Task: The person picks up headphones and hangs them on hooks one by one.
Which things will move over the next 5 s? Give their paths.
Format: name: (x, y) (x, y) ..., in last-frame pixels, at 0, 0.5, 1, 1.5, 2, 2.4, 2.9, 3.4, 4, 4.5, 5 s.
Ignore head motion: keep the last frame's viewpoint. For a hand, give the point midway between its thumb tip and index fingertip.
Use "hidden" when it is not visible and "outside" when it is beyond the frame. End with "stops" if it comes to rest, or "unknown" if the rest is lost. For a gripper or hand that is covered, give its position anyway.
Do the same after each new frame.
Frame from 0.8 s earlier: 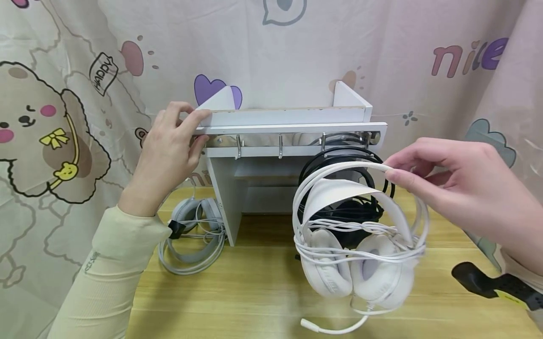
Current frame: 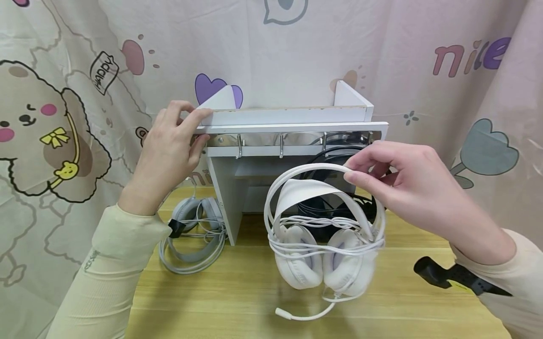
white headset: (325, 235) (305, 238) (285, 236) (270, 235) (258, 228) (255, 218) (256, 207) (256, 206) (257, 204) (258, 204) (260, 207)
right hand: (345, 178) (322, 180) (297, 181) (282, 179) (270, 169) (263, 163) (264, 153) (263, 149) (263, 153) (266, 155) (268, 163)

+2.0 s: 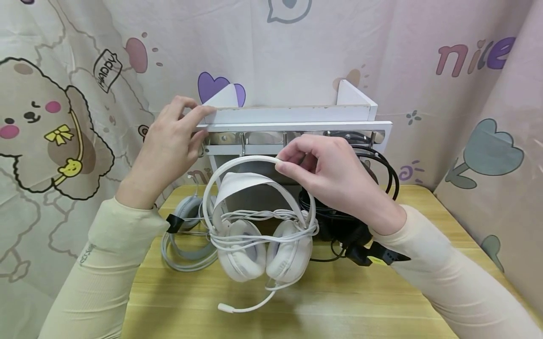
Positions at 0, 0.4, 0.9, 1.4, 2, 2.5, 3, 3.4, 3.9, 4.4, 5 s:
white headset: (261, 226) (258, 216) (260, 206) (259, 204) (260, 202) (261, 203) (263, 206) (259, 205) (258, 208) (265, 206) (265, 206)
right hand: (273, 168) (266, 162) (268, 152) (266, 147) (267, 151) (270, 153) (271, 162) (270, 164) (271, 154) (271, 152) (270, 157)

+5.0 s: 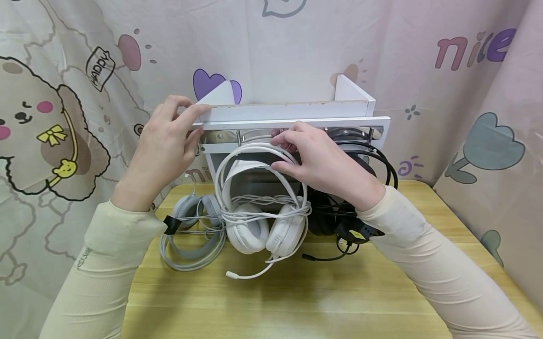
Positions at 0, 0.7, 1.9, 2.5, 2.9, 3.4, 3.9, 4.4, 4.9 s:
left hand: (197, 116) (197, 116) (191, 133) (181, 147) (173, 152) (160, 160) (154, 171) (154, 181) (158, 203)
right hand: (267, 156) (270, 157) (288, 162) (299, 163) (309, 159) (328, 147) (343, 133) (347, 121) (345, 121)

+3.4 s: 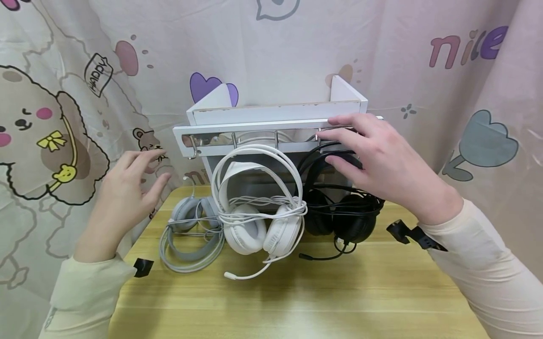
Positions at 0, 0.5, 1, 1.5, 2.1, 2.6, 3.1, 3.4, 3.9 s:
left hand: (157, 163) (151, 174) (152, 184) (157, 205) (157, 236) (157, 244) stops
right hand: (321, 148) (335, 134) (339, 122) (337, 121) (334, 119) (332, 116) stops

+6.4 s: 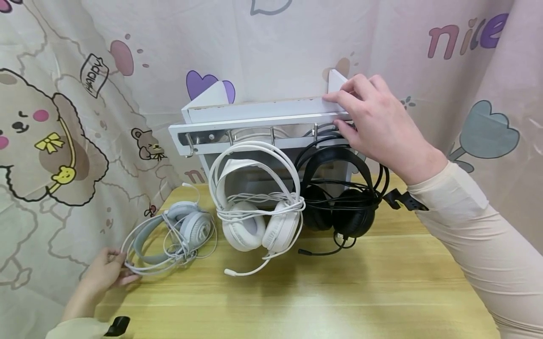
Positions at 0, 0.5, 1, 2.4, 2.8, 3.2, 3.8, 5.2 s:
light grey headset: (170, 237) (169, 232) (165, 231) (161, 227) (161, 226) (161, 224) (161, 224) (160, 219)
left hand: (116, 256) (117, 245) (109, 232) (108, 209) (111, 205) (115, 202) (117, 198) (121, 185)

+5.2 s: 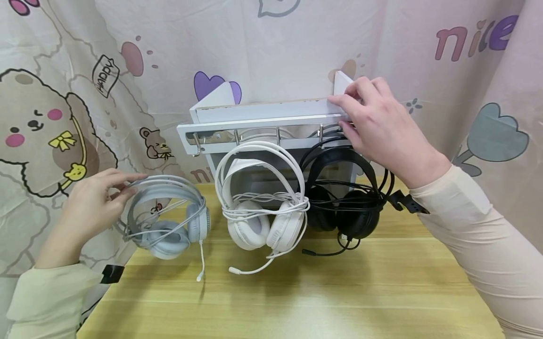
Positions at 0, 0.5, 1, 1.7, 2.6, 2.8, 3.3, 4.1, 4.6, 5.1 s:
light grey headset: (167, 217) (169, 216) (172, 214) (175, 206) (173, 195) (174, 195) (173, 190) (181, 193) stops
left hand: (130, 183) (133, 178) (141, 176) (147, 164) (144, 151) (145, 150) (141, 143) (143, 151) (143, 152) (140, 156)

